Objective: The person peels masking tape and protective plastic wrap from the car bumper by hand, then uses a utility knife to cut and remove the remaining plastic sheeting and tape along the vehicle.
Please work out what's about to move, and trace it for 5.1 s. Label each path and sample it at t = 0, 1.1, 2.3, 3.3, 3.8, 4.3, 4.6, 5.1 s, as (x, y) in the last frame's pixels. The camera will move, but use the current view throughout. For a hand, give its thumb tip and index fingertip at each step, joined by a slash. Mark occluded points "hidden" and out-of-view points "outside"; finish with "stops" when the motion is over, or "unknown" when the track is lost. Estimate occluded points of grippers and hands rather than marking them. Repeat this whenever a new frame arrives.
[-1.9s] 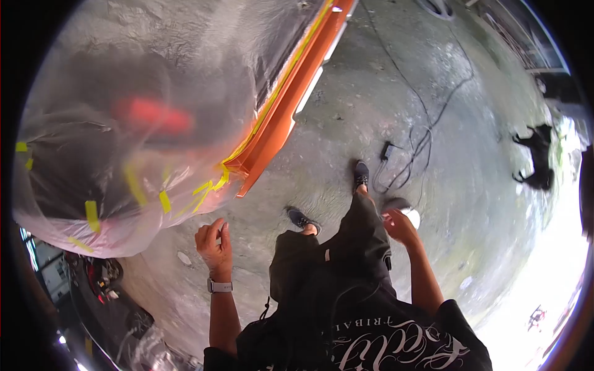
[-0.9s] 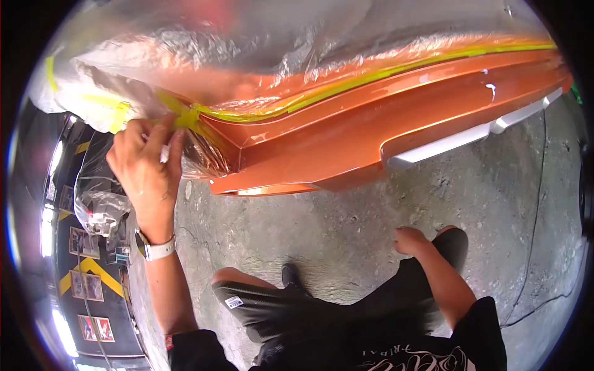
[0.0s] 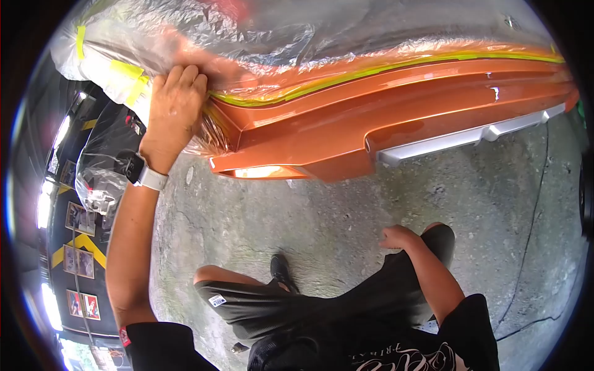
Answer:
clear plastic sheeting with yellow taped edge: (158, 65) (166, 48) (160, 44) (159, 35) (150, 41) (158, 42) (157, 42) (152, 52)
left hand: (198, 93)/(199, 87) (197, 64)/(189, 61) (158, 91)/(162, 66) (159, 75)/(162, 54) (148, 78)/(155, 70) (153, 80)/(151, 68) (154, 83)/(150, 69) (159, 90)/(153, 84)
right hand: (383, 244)/(390, 243) (257, 156)/(269, 143) (203, 63)/(210, 58) (208, 64)/(197, 57) (189, 79)/(175, 65) (175, 84)/(176, 78) (196, 78)/(174, 77) (183, 72)/(177, 70)

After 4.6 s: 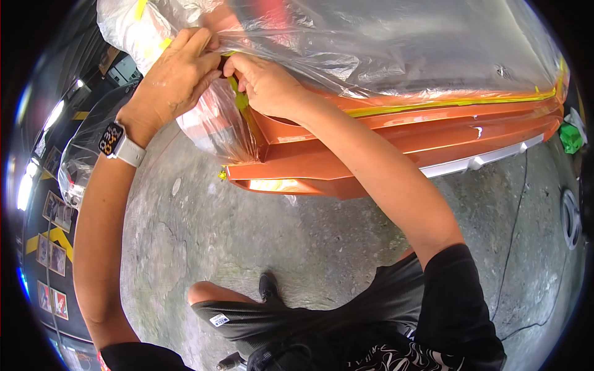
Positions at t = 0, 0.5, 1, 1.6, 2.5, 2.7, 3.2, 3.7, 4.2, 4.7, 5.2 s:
clear plastic sheeting with yellow taped edge: (204, 37) (193, 47) (198, 60) (202, 73) (197, 80) (197, 79) (197, 82) (196, 84) (197, 85) (191, 80) (203, 56)
left hand: (216, 75)/(215, 60) (217, 84)/(212, 75) (228, 100)/(232, 88) (218, 113)/(222, 101) (215, 113)/(219, 100) (217, 113)/(218, 100) (217, 115)/(216, 101) (217, 113)/(216, 99) (218, 114)/(216, 98) (222, 110)/(226, 88) (237, 84)/(236, 78)
right hand: (247, 83)/(228, 76) (236, 74)/(231, 70) (260, 97)/(247, 90) (255, 101)/(249, 96) (256, 104)/(255, 101) (257, 100)/(256, 97) (255, 101)/(255, 99) (257, 104)/(256, 100) (257, 100)/(256, 93) (242, 96)/(249, 95) (308, 265)/(320, 264)

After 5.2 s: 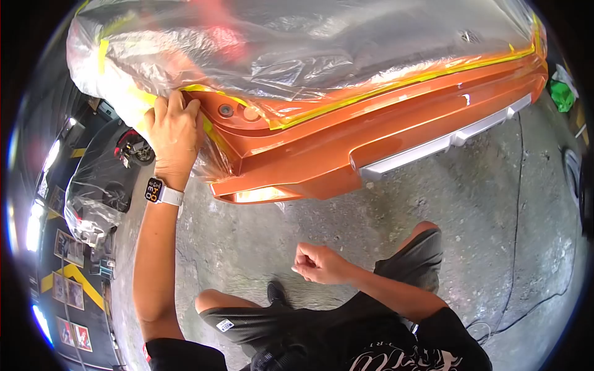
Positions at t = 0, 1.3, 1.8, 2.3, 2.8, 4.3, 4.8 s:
clear plastic sheeting with yellow taped edge: (162, 93) (168, 89) (167, 83) (178, 81) (170, 88) (167, 102) (170, 102)
left hand: (196, 111)/(195, 106) (197, 111)/(200, 102) (199, 102)/(198, 96) (192, 102)/(194, 95) (190, 110)/(193, 97) (192, 149)/(199, 143) (214, 140)/(214, 133)
right hand: (294, 268)/(304, 266) (324, 291)/(328, 285) (326, 289)/(329, 282) (322, 290)/(323, 284) stops

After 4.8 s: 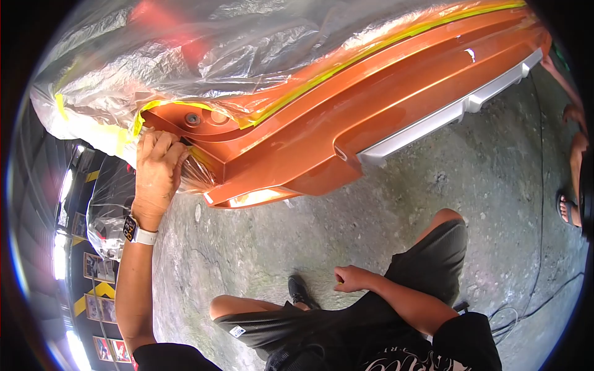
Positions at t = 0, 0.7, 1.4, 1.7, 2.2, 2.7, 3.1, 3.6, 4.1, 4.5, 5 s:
clear plastic sheeting with yellow taped edge: (130, 130) (133, 133) (135, 135) (126, 140) (117, 147) (128, 171) (116, 193) (126, 179) (128, 178) (128, 182) (143, 169)
left hand: (184, 155)/(181, 147) (182, 170)/(177, 164) (196, 169)/(196, 165) (179, 166)/(175, 162) (159, 183)/(157, 176) (143, 190)/(141, 185) (151, 197)/(145, 197) (157, 195)/(143, 200) (175, 200)/(167, 189) (175, 190)/(175, 188) (175, 182)/(177, 177)
right hand: (335, 290)/(339, 280) (334, 289)/(339, 279) (332, 290)/(338, 280) (331, 290)/(337, 280) (333, 292)/(338, 282) (333, 290)/(342, 282) (242, 243)/(232, 233) (187, 204)/(179, 198) (154, 196)/(151, 197) (167, 219)/(160, 208) (159, 206)/(146, 202)

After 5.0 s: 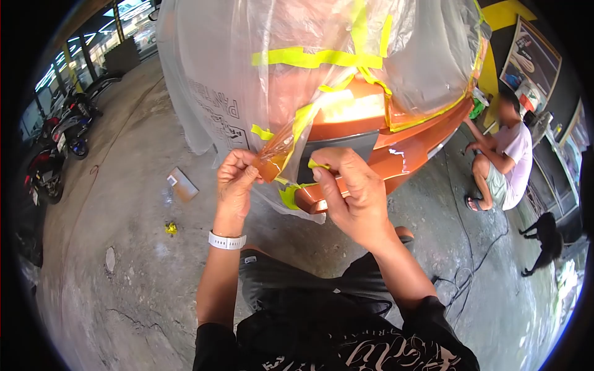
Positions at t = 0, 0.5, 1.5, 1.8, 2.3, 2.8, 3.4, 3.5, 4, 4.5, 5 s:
clear plastic sheeting with yellow taped edge: (288, 107) (267, 107) (278, 104) (280, 100) (280, 100) (280, 100) (281, 102) (284, 102) (288, 110) stops
short yellow masking tape strip: (289, 195) (289, 195) (289, 195) (289, 195) (294, 187) (290, 188) (292, 188) (293, 187) (288, 186) (277, 200) (274, 209)
left hand: (254, 162)/(251, 158) (257, 162)/(253, 159) (252, 157)/(249, 155) (239, 185)/(232, 185) (308, 181)/(304, 184) (291, 187)/(299, 184) (291, 185)/(304, 182) (291, 185)/(305, 182) (284, 188)/(290, 187) (270, 213)/(271, 211) (263, 227)/(264, 226)
right hand: (320, 174)/(318, 157) (302, 134)/(292, 113) (382, 126)/(389, 102) (354, 194)/(358, 189) (356, 239)/(358, 235) (360, 250)/(362, 248) (356, 265)/(358, 263) (353, 268)/(355, 266) (349, 275)/(351, 273) (344, 280)/(344, 277) (337, 281)/(339, 278)

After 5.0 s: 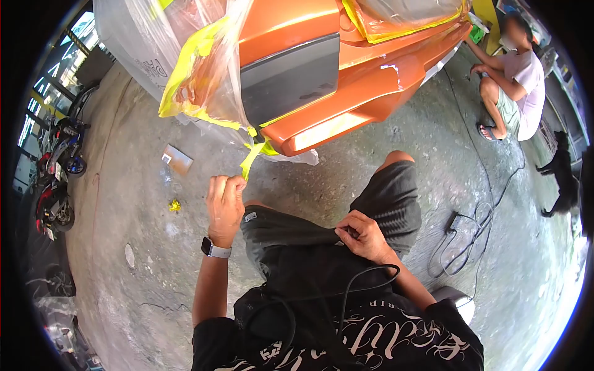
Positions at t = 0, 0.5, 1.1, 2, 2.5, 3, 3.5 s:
black utility knife: hidden hidden hidden (396, 251) (428, 237) (425, 205) (413, 213)
left hand: (242, 184)/(241, 183) (245, 221)/(243, 220) (241, 202)/(238, 205) (215, 228)/(223, 232) (232, 271)/(232, 276) (217, 255)/(214, 253) (209, 255)/(197, 247)
right hand: (338, 231)/(340, 228) (313, 215)/(311, 202) (370, 214)/(374, 198) (392, 252)/(396, 247) (424, 245)/(428, 232) (433, 205)/(424, 198) (421, 208)/(412, 204)

